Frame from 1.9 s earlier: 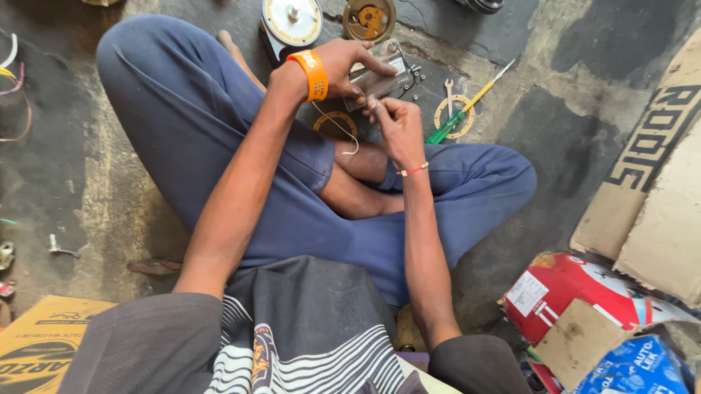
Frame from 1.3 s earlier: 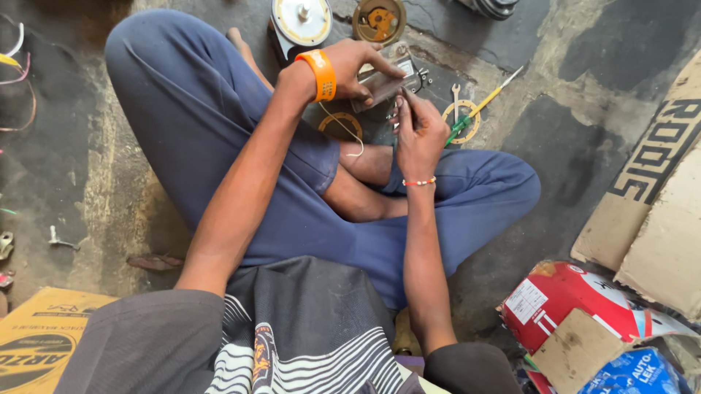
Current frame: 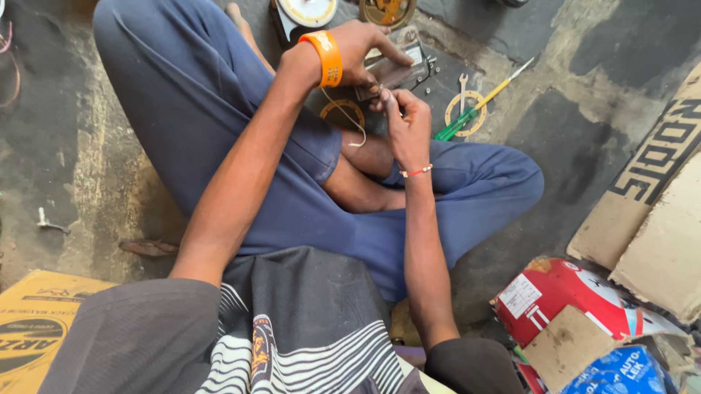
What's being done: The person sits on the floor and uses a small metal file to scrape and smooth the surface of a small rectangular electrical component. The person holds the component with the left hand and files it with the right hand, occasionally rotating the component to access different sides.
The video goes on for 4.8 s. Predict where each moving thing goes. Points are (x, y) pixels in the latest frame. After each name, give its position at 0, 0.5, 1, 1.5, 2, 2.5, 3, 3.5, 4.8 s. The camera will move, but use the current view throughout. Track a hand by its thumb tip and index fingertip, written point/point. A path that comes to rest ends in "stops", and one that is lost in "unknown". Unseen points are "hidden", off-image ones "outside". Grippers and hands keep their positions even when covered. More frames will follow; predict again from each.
small copper contact strip: (382, 91) (401, 80) (394, 87) (394, 87) (393, 85) (402, 81) (401, 78) (401, 81) (396, 82)
right hand: (394, 88)/(387, 103) (401, 84)/(404, 90) (502, 164)/(546, 164) (521, 202)/(527, 212) (390, 87)/(398, 93) (404, 83)/(396, 96) (404, 78)/(395, 97) (402, 81)/(394, 98) (400, 82)/(392, 99)

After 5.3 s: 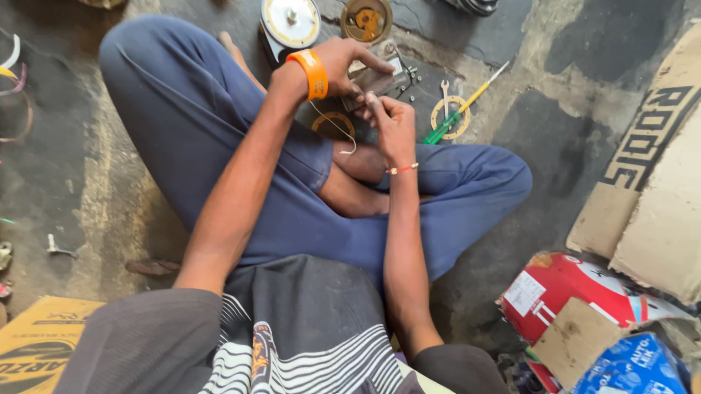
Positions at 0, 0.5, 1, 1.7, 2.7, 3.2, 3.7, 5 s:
small copper contact strip: (369, 95) (369, 100) (384, 93) (399, 88) (379, 101) (382, 88) (377, 99) (381, 96)
right hand: (373, 95)/(368, 114) (378, 95)/(373, 114) (388, 94)/(380, 108) (406, 97)/(399, 87) (382, 101)/(383, 100) (380, 93)/(388, 102) (378, 99)/(383, 108) (375, 101)/(372, 120)

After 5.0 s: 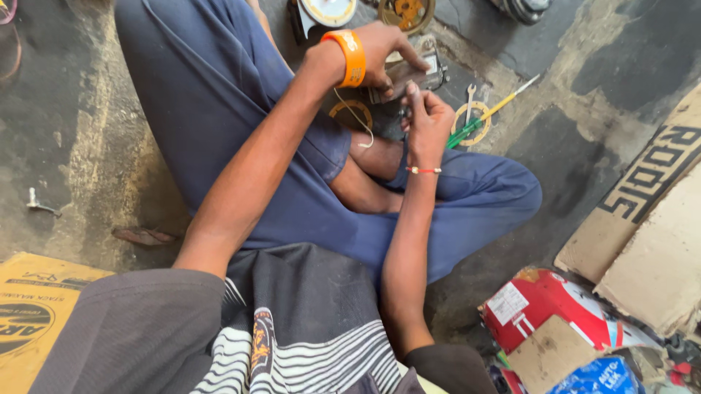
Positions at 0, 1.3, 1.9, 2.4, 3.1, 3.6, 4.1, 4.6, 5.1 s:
small copper contact strip: (411, 84) (406, 87) (412, 78) (411, 84) (394, 89) (397, 90) (408, 81) (443, 102) hidden
right hand: (404, 88)/(397, 108) (409, 88)/(409, 97) (408, 87)/(410, 97) (411, 88)/(414, 94) (406, 88)/(409, 97) (402, 89)/(407, 98) (401, 89)/(405, 100) (441, 101)/(445, 105) (416, 117)/(421, 112)

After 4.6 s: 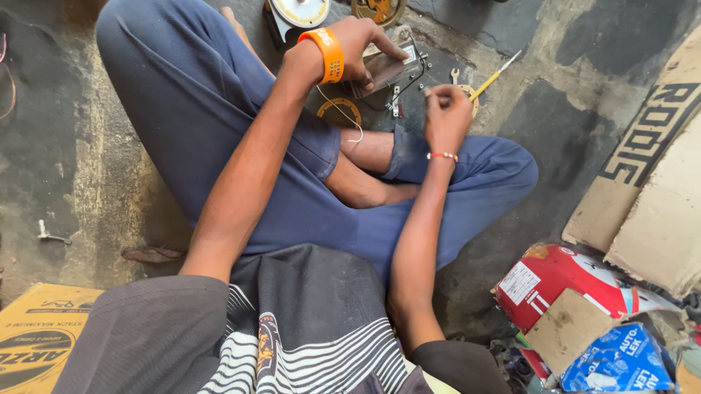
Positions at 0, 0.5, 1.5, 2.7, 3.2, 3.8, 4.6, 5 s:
small silver contact strip: (395, 102) (395, 102) (403, 99) hidden hidden hidden (386, 84) (381, 81)
left hand: (361, 84)/(403, 55) (356, 86)/(398, 52) (358, 86)/(399, 53) (389, 69)/(402, 54) (382, 66)/(402, 53) (387, 60)/(409, 50) (360, 72)/(405, 48) (367, 89)/(405, 57)
right hand: (424, 90)/(429, 94) (402, 110)/(406, 104) (413, 100)/(409, 90) (372, 120)/(400, 107) (385, 118)/(391, 106) (394, 115)/(401, 105) (395, 87)/(390, 87) (386, 84)/(379, 97)

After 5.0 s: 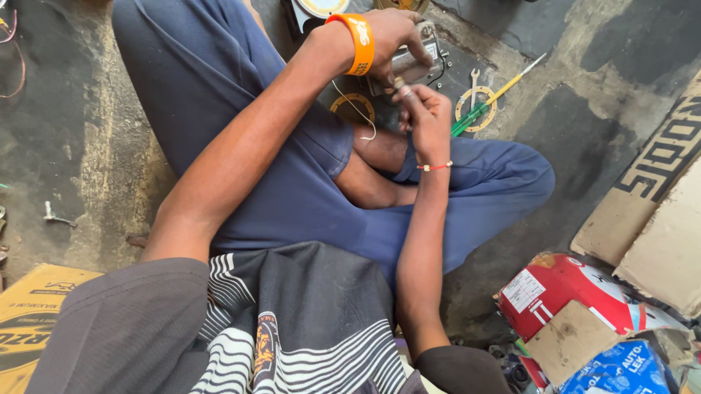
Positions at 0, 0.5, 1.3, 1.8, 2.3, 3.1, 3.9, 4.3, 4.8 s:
small silver contact strip: (400, 84) (403, 83) (416, 73) (410, 78) (401, 84) (396, 88) (456, 77) (424, 84) (421, 84)
brown piece of sandpaper: (403, 67) (406, 64) (400, 70) (402, 70) (403, 71) (402, 69) (406, 74) (398, 66) (389, 62)
left hand: (385, 91)/(427, 61) (384, 87)/(427, 63) (386, 93)/(428, 63) (383, 92)/(426, 65) (386, 94)/(426, 65) (384, 90)/(425, 60) (389, 91)/(424, 58) (394, 76)/(418, 43) (389, 35)/(375, 41)
right hand: (405, 88)/(397, 100) (414, 81)/(404, 91) (411, 80)/(402, 93) (412, 80)/(402, 94) (411, 82)/(402, 98) (413, 81)/(406, 99) (449, 79)/(437, 87) (432, 84)/(430, 79) (428, 85)/(425, 80)

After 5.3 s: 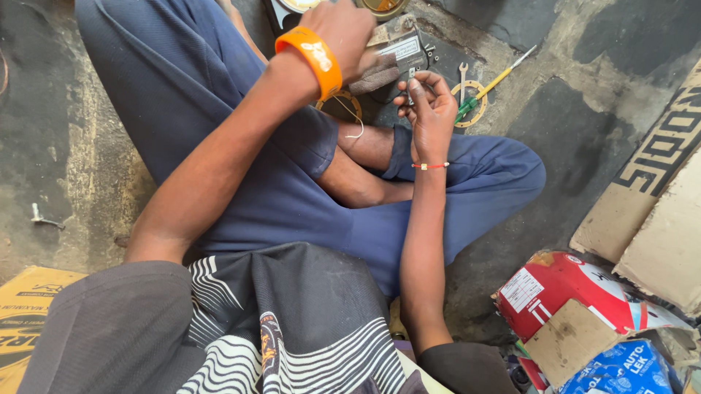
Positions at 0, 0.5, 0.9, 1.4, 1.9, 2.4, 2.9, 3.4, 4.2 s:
small silver contact strip: (412, 77) (397, 78) (394, 72) (395, 76) (391, 73) stops
brown piece of sandpaper: (375, 74) (384, 64) stops
left hand: (374, 58)/(358, 43) (378, 82)/(417, 52) (369, 88)/(413, 56) stops
right hand: (413, 81)/(414, 77) (404, 81)/(407, 75) (396, 80)/(387, 91) (394, 78)/(385, 89) (392, 76)/(384, 87) (398, 74)/(390, 87) (391, 77)/(383, 93) (393, 75)/(384, 90) (397, 74)/(388, 88)

